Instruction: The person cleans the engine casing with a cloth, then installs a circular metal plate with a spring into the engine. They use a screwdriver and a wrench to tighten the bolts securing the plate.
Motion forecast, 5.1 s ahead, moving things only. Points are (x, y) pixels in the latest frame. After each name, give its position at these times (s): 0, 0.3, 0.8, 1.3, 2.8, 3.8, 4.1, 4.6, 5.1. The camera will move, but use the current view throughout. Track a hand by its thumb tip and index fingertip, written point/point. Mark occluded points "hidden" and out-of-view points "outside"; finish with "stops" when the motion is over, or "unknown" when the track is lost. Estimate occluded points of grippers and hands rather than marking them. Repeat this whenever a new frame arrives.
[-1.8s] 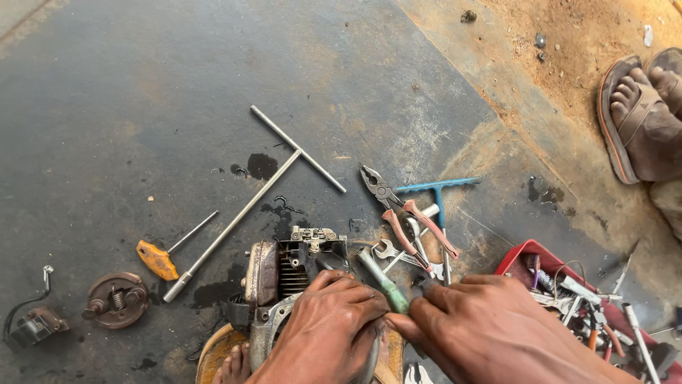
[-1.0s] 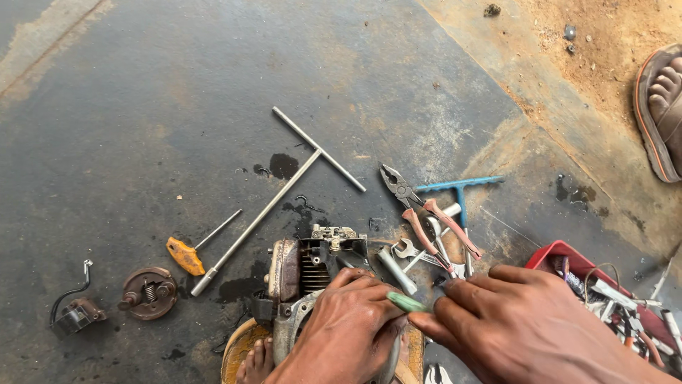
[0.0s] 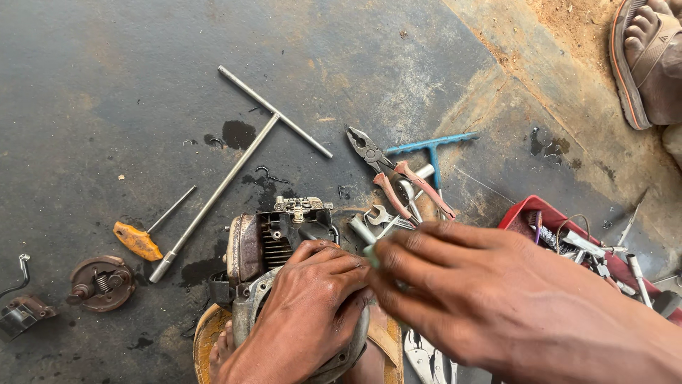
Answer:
green T-handle screwdriver: (384, 267) (381, 278) (386, 287) (382, 295) (296, 254) (298, 269) (307, 262) (290, 266) (295, 272)
small metal engine: (293, 279) (292, 280) (292, 280) (293, 281) (293, 264) stops
left hand: (359, 300)/(370, 277) (358, 301)/(357, 294) (365, 304)/(383, 283) (361, 302)/(380, 274) (270, 276)/(283, 259) (260, 277)/(283, 265) (280, 287)/(283, 271) (272, 278)/(285, 268) (273, 281)/(284, 264)
right hand: (406, 333)/(371, 273) (394, 339)/(356, 276) (416, 322)/(423, 277) (425, 331)/(385, 277) (339, 266)/(293, 235) (313, 282)/(296, 233) (330, 283)/(343, 256) (313, 289)/(333, 261) (327, 288)/(322, 248)

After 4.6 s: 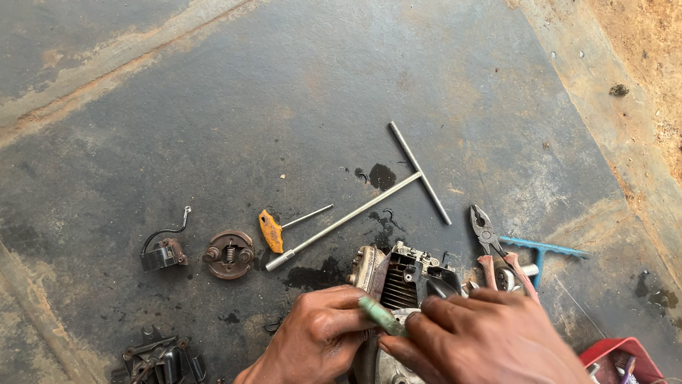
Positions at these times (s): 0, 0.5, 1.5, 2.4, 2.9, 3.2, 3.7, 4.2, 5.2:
right hand: (412, 352)/(426, 332) (426, 357)/(428, 317) (425, 365)/(446, 337) (404, 355)/(428, 344) (400, 383)/(371, 314) (396, 330)/(378, 293) (393, 356)/(388, 308) (436, 354)/(460, 344) (379, 373)/(364, 304)

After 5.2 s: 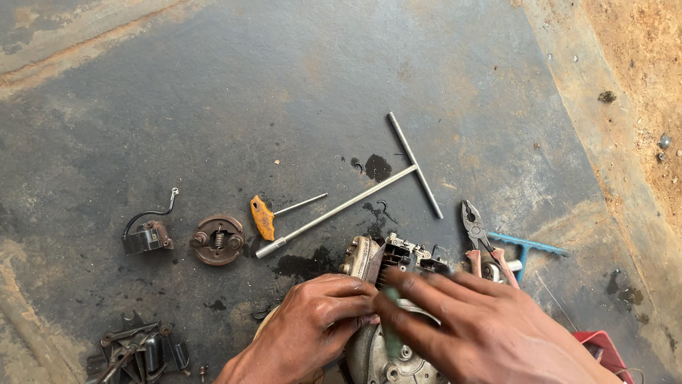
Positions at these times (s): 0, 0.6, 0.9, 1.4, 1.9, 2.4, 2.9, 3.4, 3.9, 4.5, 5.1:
green T-handle screwdriver: (391, 320) (392, 312) (391, 300) (395, 318) (390, 314) (389, 306) (390, 301) (386, 313) (391, 309) (388, 304) (386, 301)
right hand: (381, 361)/(367, 294) (410, 343)/(409, 303) (429, 341)/(449, 335) (380, 353)/(369, 272) (385, 352)/(373, 287) (417, 349)/(441, 339) (410, 331)/(439, 328) (383, 364)/(359, 285) (373, 349)/(369, 294) (397, 337)/(410, 313) (405, 359)/(379, 300)

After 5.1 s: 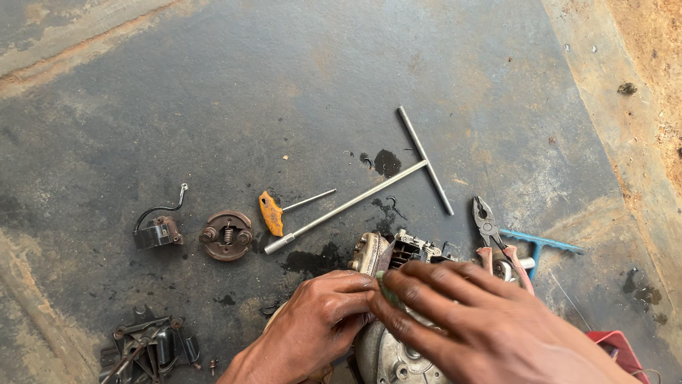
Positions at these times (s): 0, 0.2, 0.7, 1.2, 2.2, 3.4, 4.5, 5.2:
green T-handle screwdriver: (396, 299) (396, 308) hidden hidden hidden (364, 338) (387, 333) (376, 310)
small metal engine: (405, 308) (405, 309) (405, 309) (405, 309) (405, 310) (407, 316) stops
left hand: (374, 317)/(389, 303) (374, 319)/(393, 304) (373, 319)/(383, 310) outside/(374, 283) (367, 382)/(370, 287) outside/(359, 290) outside/(376, 285) (401, 348)/(379, 250)
right hand: (416, 358)/(389, 297) (427, 336)/(437, 310) (416, 361)/(380, 297) (426, 374)/(388, 299) (393, 361)/(375, 322) (349, 362)/(315, 335) (406, 332)/(368, 297) (384, 315)/(374, 276)

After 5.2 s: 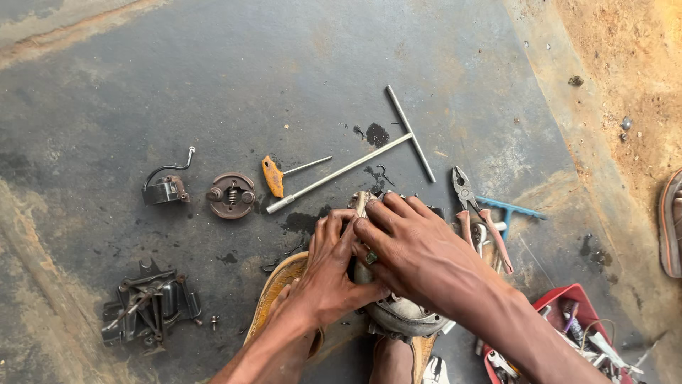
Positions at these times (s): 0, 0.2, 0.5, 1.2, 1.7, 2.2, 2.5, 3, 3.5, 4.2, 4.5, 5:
green T-handle screwdriver: (371, 254) (380, 253) (439, 247) (423, 353) (419, 346) (423, 364) (416, 328) (432, 359) (442, 368) (432, 358) stops
left hand: (392, 292)/(371, 211) (395, 292)/(366, 214) (394, 290)/(378, 234) (387, 358)/(392, 322) (385, 351)/(398, 317) (403, 375)/(414, 353) (413, 361)/(421, 337) (407, 355)/(420, 345) (407, 358)/(422, 344) (404, 364)/(420, 352) (405, 361)/(418, 346) (395, 352)/(421, 344)
right hand: (378, 257)/(368, 224) (374, 254)/(360, 226) (427, 264)/(436, 257) (421, 361)/(414, 323) (433, 375)/(406, 316) (422, 376)/(413, 329) (423, 355)/(409, 315) (451, 362)/(455, 345) outside/(457, 348) (457, 381)/(443, 339) (460, 383)/(450, 349) (466, 382)/(448, 342)

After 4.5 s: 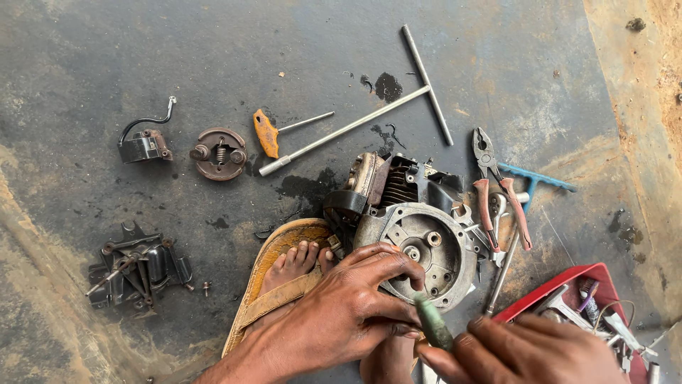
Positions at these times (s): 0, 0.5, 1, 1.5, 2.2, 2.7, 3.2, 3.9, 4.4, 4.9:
green T-handle screwdriver: (435, 325) (434, 329) (432, 316) (436, 325) (445, 341) (437, 346) (437, 338) (423, 350) (410, 362) (396, 354)
left hand: (406, 340)/(422, 326) (396, 330)/(425, 325) (401, 329)/(415, 327) (398, 332)/(424, 332) (398, 327)/(427, 328) (407, 336)/(425, 325) (399, 329)/(425, 327) (394, 329)/(416, 327) (380, 312)/(416, 266) (433, 231)/(435, 182)
right hand: (464, 360)/(456, 326) (471, 360)/(454, 318) (498, 372)/(462, 327) (464, 365)/(449, 321) (496, 370)/(466, 328) (479, 362)/(455, 327) (471, 365)/(466, 318) (476, 346)/(410, 329) (417, 369)/(402, 338) outside

